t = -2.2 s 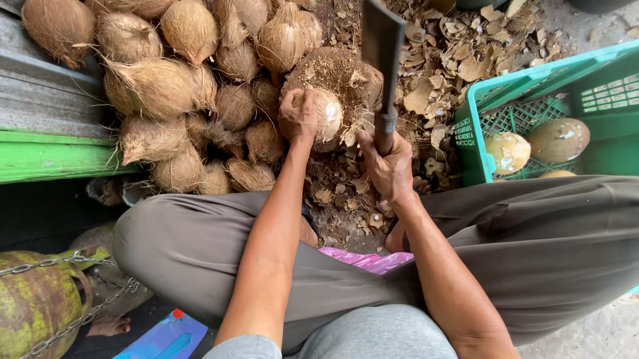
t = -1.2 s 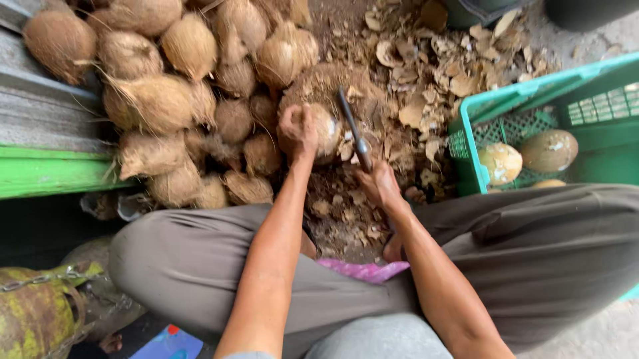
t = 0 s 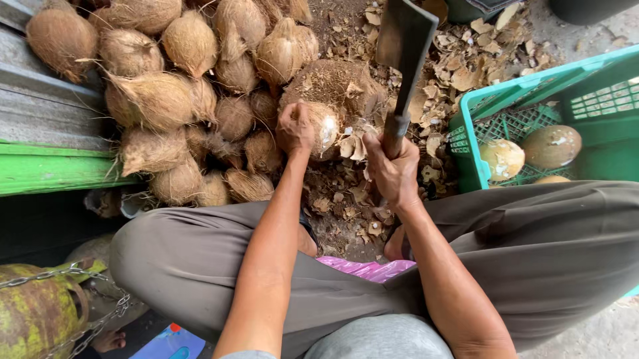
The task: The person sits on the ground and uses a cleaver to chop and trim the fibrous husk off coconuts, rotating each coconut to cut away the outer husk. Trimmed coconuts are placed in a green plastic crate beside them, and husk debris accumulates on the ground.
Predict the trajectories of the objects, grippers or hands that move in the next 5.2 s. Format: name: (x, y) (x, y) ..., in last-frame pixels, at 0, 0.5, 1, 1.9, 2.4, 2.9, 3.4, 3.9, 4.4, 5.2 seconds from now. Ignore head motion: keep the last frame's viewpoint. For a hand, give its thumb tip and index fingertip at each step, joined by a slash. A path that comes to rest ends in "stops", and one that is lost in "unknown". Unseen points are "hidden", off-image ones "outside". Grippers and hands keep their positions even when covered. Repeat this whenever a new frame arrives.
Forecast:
steel cleaver with dark wooden handle: (399, 116) (348, 136) (352, 140) (352, 146) (352, 141) (372, 128) (353, 138) (357, 132) (358, 130) (346, 139)
left hand: (297, 99)/(304, 110) (296, 99)/(304, 113) (299, 96)/(302, 108) (302, 103)/(304, 108) (296, 97)/(298, 105) (327, 116)/(301, 105) (298, 89)/(301, 106) (301, 85)/(304, 104) (300, 92)/(303, 109) (296, 97)/(303, 109)
right hand: (366, 145)/(375, 163) (351, 158)/(358, 166) (353, 162)/(353, 171) (348, 169)/(354, 177) (344, 166)/(352, 175) (366, 153)/(365, 153) (345, 159)/(353, 169) (347, 155)/(352, 167) stops

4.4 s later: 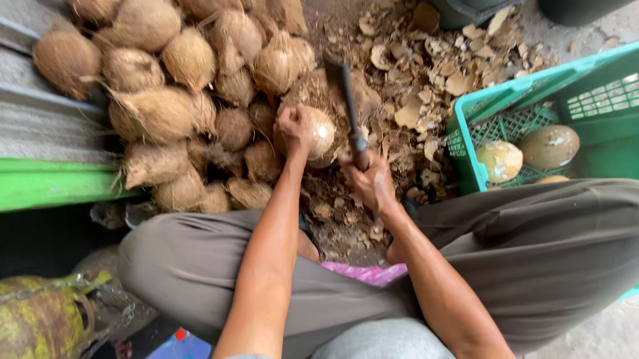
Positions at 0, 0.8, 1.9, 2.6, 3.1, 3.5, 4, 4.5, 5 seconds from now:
steel cleaver with dark wooden handle: (356, 136) (345, 145) (353, 146) (370, 132) (364, 135) (354, 142) (368, 135) (369, 130) (352, 142)
partly shelled pale coconut: (310, 133) (309, 133) (309, 132) (316, 129) stops
left hand: (299, 100)/(301, 117) (295, 106)/(302, 117) (316, 108)/(295, 112) (300, 109)/(306, 115) (305, 112)/(311, 121) (309, 107)/(313, 115) (310, 103)/(315, 114) (305, 107)/(310, 114) (307, 108)/(308, 112)
right hand: (344, 160)/(350, 174) (343, 162)/(348, 173) (346, 170)/(354, 173) (354, 157)/(364, 171) (357, 158)/(363, 171) (354, 157)/(364, 170) (359, 158)/(368, 169) (358, 156)/(368, 167) (354, 160)/(361, 171)

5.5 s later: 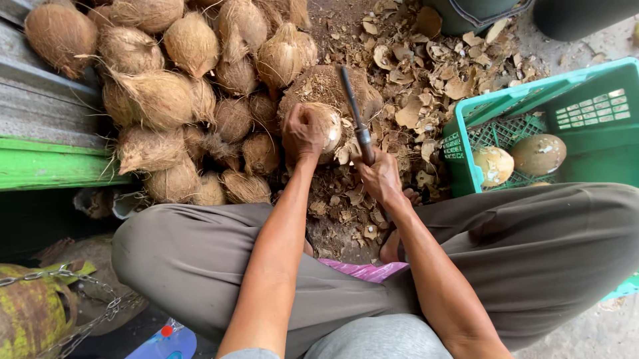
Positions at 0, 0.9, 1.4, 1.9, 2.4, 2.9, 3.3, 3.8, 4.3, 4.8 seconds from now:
steel cleaver with dark wooden handle: (362, 133) (358, 143) (361, 133) (351, 147) (364, 135) (352, 142) (350, 148) (347, 150) (345, 147) (367, 134)
left hand: (304, 108)/(305, 113) (308, 101)/(308, 108) (302, 103)/(305, 115) (305, 105)/(302, 111) (305, 107)/(297, 108) (306, 106)/(298, 108) (308, 108)/(302, 105) (304, 109)/(297, 103) (321, 111)/(287, 98) (315, 111)/(299, 102)
right hand: (356, 157)/(363, 168) (357, 168)/(363, 173) (351, 159)/(358, 171) (348, 167)/(354, 176) (351, 159)/(358, 171) (344, 171)/(349, 179) (341, 164)/(346, 175) (336, 170)/(343, 179) (334, 171)/(344, 180) (350, 157)/(359, 166)

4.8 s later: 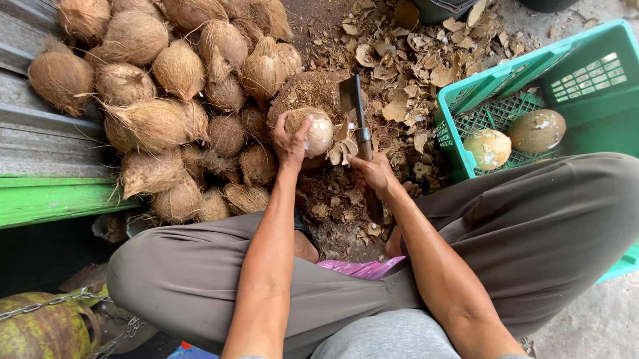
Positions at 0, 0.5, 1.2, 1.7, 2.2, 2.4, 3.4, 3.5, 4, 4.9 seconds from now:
steel cleaver with dark wooden handle: (362, 133) (359, 118) (350, 143) (347, 137) (347, 143) (358, 132) (350, 147) (352, 141) (347, 143) (366, 128)
left hand: (308, 117)/(293, 110) (292, 104)/(286, 117) (305, 108)/(288, 117) (284, 96)/(285, 112) (294, 99)/(298, 118) (292, 103)/(300, 119) (293, 105)/(297, 121) (292, 104)/(296, 120) (291, 109)/(295, 124) (289, 110)/(297, 125)
right hand: (348, 158)/(358, 166) (345, 145)/(358, 158) (341, 166)/(351, 175) (340, 160)/(350, 169) (342, 164)/(355, 175) (345, 161)/(353, 170) (342, 162)/(354, 175) (343, 160)/(357, 174) (335, 163)/(348, 175) (345, 152)/(354, 166)

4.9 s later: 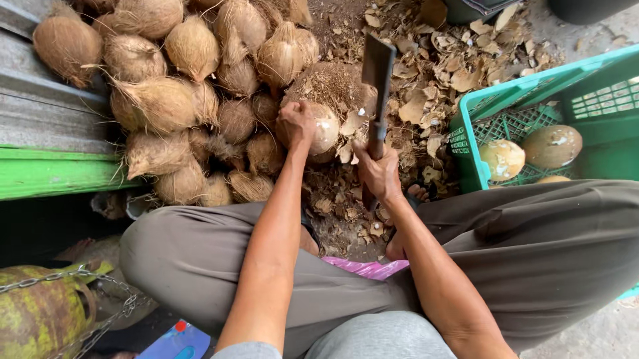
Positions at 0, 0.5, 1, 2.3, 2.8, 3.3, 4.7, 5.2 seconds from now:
steel cleaver with dark wooden handle: (378, 126) (348, 147) (360, 144) (365, 133) (360, 138) (363, 144) (360, 143) (357, 143)
left hand: (301, 100)/(307, 116) (299, 99)/(305, 113) (300, 105)/(306, 118) (305, 100)/(301, 106) (311, 102)/(308, 113) (309, 103)/(304, 110) (308, 107)/(300, 110) (310, 109)/(297, 105)
right hand: (355, 149)/(362, 164) (345, 164)/(352, 176) (347, 165)/(354, 175) (355, 155)/(362, 167) (356, 158)/(365, 169) (360, 165)/(370, 172) (353, 165)/(360, 173) (345, 164)/(358, 171)

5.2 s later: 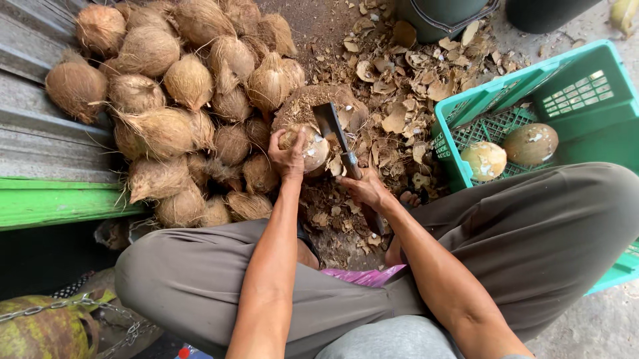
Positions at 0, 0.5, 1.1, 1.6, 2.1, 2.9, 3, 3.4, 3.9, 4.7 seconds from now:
steel cleaver with dark wooden handle: (348, 158) (358, 142) (344, 164) (339, 167) (341, 162) (352, 147) (346, 159) (350, 148) (338, 165) (338, 163)
right hand: (338, 178)/(351, 184) (345, 163)/(356, 177) (337, 176)/(347, 188) (337, 188)/(349, 195) (334, 179)/(346, 189) (339, 170)/(348, 181) (336, 176)/(348, 188) (339, 171)/(350, 181) (334, 187)/(343, 194) (339, 180)/(345, 186)

